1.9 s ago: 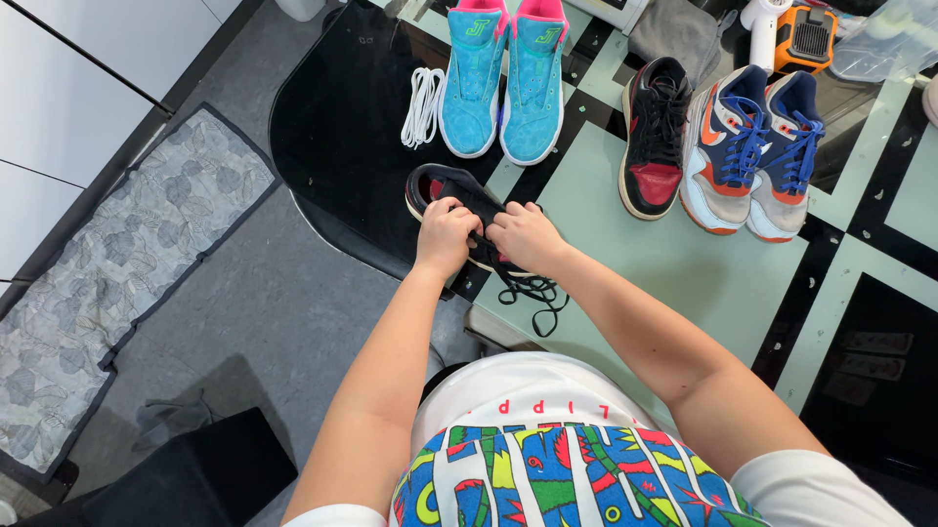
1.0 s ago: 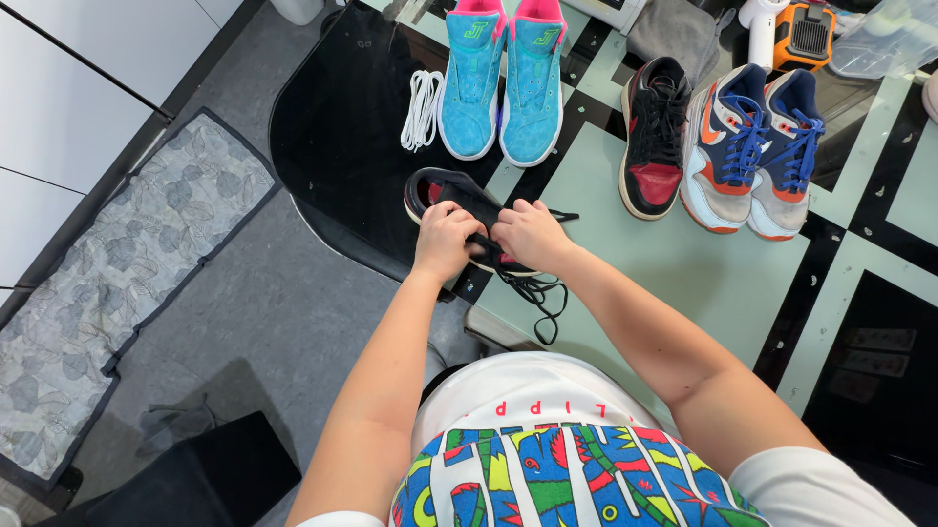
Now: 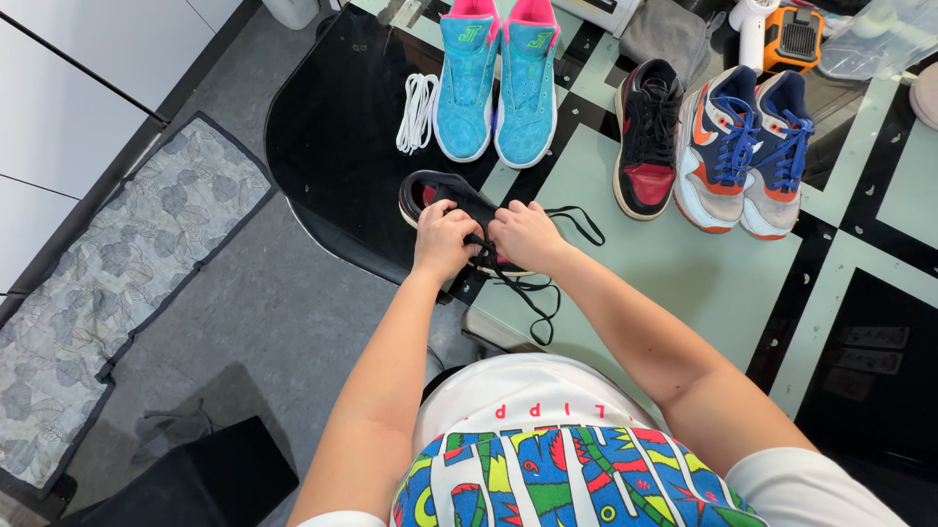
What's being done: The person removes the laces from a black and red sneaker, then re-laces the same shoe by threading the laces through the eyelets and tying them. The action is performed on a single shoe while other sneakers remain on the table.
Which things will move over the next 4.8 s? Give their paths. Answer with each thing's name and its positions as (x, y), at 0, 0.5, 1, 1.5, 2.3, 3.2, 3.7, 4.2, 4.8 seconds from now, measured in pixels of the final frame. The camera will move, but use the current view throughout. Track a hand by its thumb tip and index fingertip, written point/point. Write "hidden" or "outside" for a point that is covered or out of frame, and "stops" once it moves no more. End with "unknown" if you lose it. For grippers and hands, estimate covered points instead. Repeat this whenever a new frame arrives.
left hand: (477, 249)/(477, 236) (483, 253)/(478, 237) (497, 255)/(477, 241) (490, 254)/(479, 238) (483, 254)/(475, 241) (473, 256)/(463, 208) (476, 261)/(464, 199) stops
right hand: (500, 250)/(501, 242) (555, 208)/(559, 204) (497, 241)/(498, 235) (498, 228)/(504, 226) (524, 202)/(526, 203) (484, 213)/(492, 218) (505, 236)/(517, 242) (500, 243)/(509, 244) (492, 213)/(504, 212)

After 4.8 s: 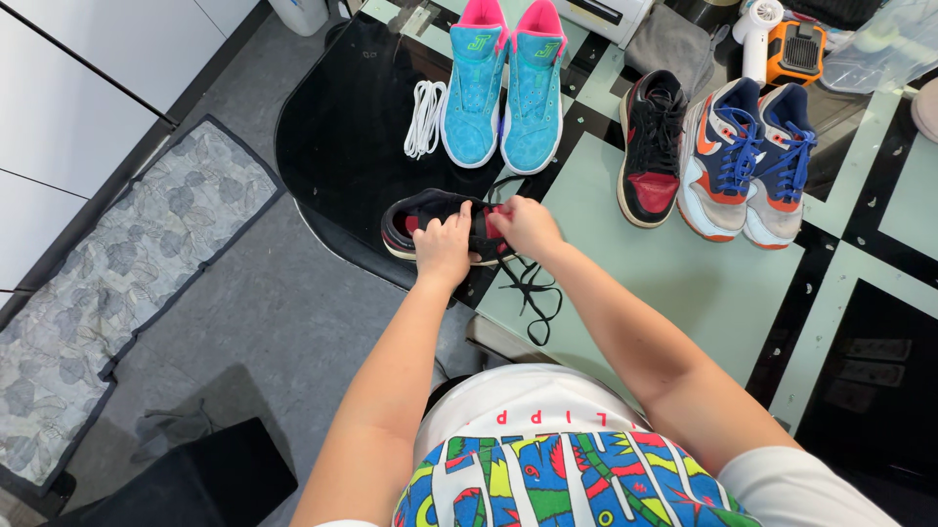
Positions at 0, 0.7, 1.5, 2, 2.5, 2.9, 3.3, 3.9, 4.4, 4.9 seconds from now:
left hand: (476, 259)/(466, 202) (478, 261)/(466, 203) (478, 261)/(465, 201) (476, 261)/(463, 201) (475, 261)/(464, 201) (475, 216)/(471, 199) (480, 207)/(480, 206) (477, 200)/(480, 190) (477, 249)/(476, 241) (476, 255)/(482, 248)
right hand: (496, 216)/(507, 215) (555, 282)/(560, 285) (555, 294)/(567, 297) (488, 217)/(501, 215) (525, 254)/(529, 255) (493, 222)/(505, 217) (494, 228)/(499, 229) (511, 232)/(515, 234) (488, 254)/(491, 239) (548, 222)/(546, 217)

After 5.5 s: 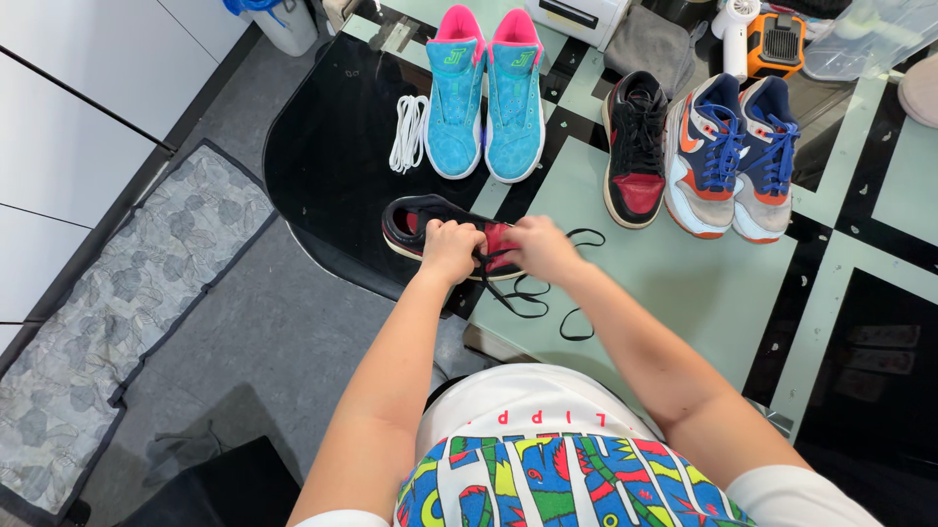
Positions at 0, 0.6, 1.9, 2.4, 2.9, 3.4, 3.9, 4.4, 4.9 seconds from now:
black shoelace: (531, 294) (562, 267) (563, 250) (554, 277) (554, 248) (557, 243) (560, 242) (565, 239) (569, 274)
right hand: (509, 258)/(506, 240) (591, 194)/(597, 192) (509, 259)/(504, 246) (543, 225)/(544, 220) (503, 258)/(503, 249) (508, 243)/(515, 240) (511, 240)/(517, 239) (513, 235)/(519, 234) (553, 220)/(545, 205)

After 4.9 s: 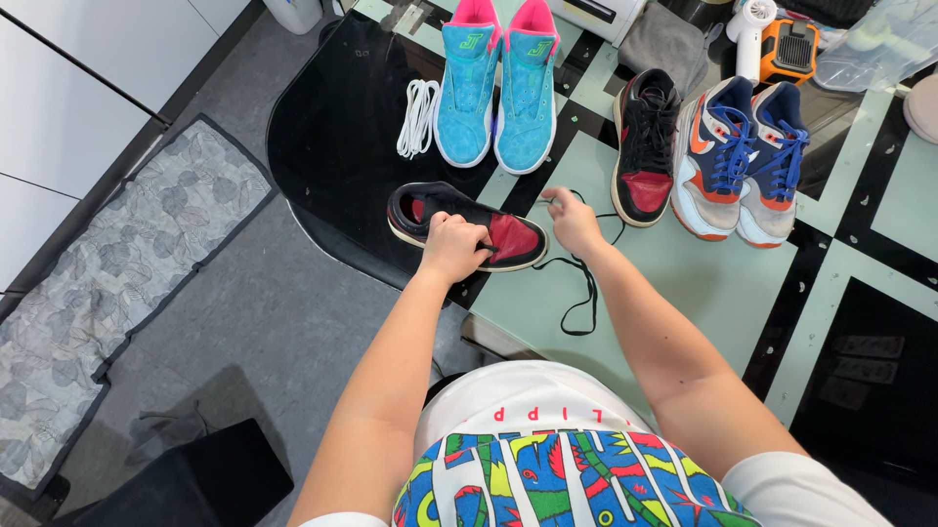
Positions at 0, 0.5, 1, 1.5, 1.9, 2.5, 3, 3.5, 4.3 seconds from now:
black and red sneaker: (467, 227) (467, 230) (463, 228) (476, 216) (522, 185) (558, 191) (556, 203) (562, 194) (593, 135)
black shoelace: (582, 272) (600, 294) (625, 277) stops
left hand: (488, 253)/(484, 248) (466, 223)/(462, 216) (445, 209)/(430, 200) (511, 207)/(506, 201) (529, 149)/(522, 147) (531, 157)/(514, 163) (543, 174)/(518, 157) (527, 162)/(527, 152) (513, 246)/(515, 225)
right hand: (556, 216)/(549, 201) (579, 279)/(587, 275) (517, 235)/(538, 236) (522, 236)/(540, 250) (559, 234)/(559, 237) (580, 241)/(593, 245) (585, 241)/(594, 244) (598, 239)/(601, 242) (592, 187)/(595, 200)

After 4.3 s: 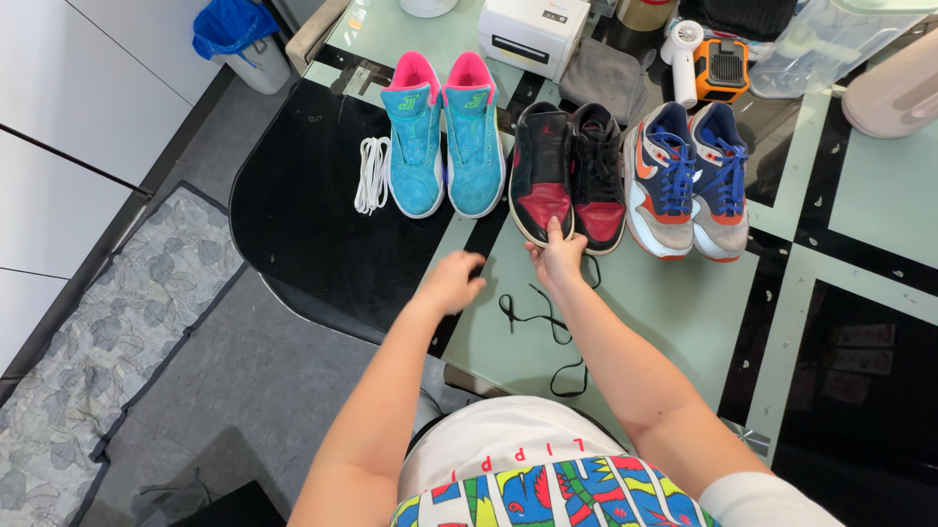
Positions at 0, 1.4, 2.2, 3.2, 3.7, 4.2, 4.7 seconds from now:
black shoelace: (553, 322) (547, 319) (551, 326) (533, 335) (503, 351) (492, 380) (491, 396)
left hand: (484, 283)/(483, 262) (502, 293)/(499, 288) (484, 252)/(490, 273) (480, 254)/(490, 250) (477, 238)/(481, 215) (468, 251)/(476, 201) (471, 258)/(481, 211)
right hand: (555, 216)/(561, 227) (510, 251)/(511, 236) (499, 251)/(501, 267) (507, 248)/(504, 233) (488, 210)/(479, 200) (476, 207)/(468, 194) (480, 202)/(478, 196)

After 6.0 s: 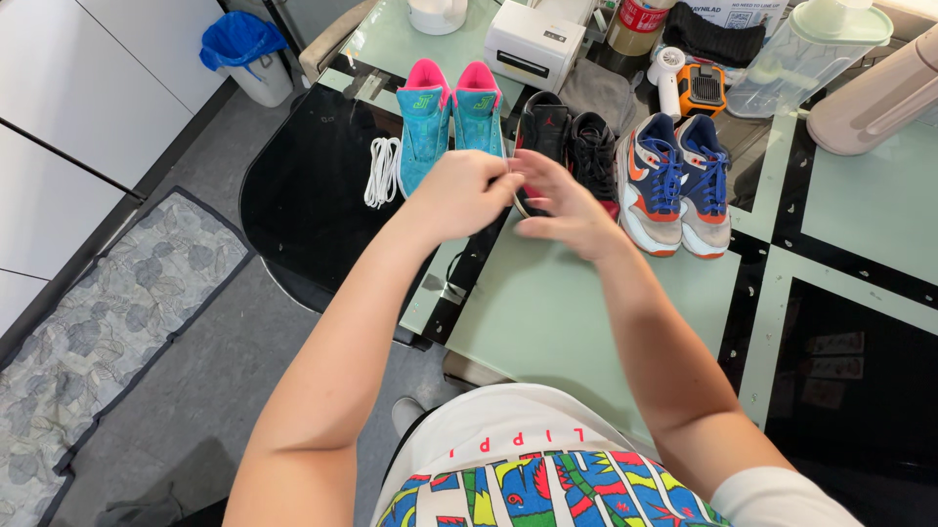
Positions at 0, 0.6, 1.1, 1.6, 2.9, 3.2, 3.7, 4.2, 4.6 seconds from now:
black shoelace: (466, 255) (461, 187) (437, 213) (444, 232) (484, 273) (500, 274) (481, 228) (503, 229) (499, 242)
left hand: (518, 177)/(506, 184) (379, 107)/(368, 94) (320, 168)/(293, 144) (372, 213)/(374, 223) (458, 265)/(439, 207) (495, 237)/(495, 251) (442, 170)/(462, 189) (490, 197)/(500, 187) (473, 232)/(480, 226)
right hand: (529, 227)/(525, 164) (505, 201)/(516, 229) (490, 231)/(508, 251) (514, 233)/(523, 250) (498, 261)/(499, 267) (514, 232)/(514, 240) (507, 265)/(507, 264) (492, 226)/(487, 210) (525, 249)/(514, 262)

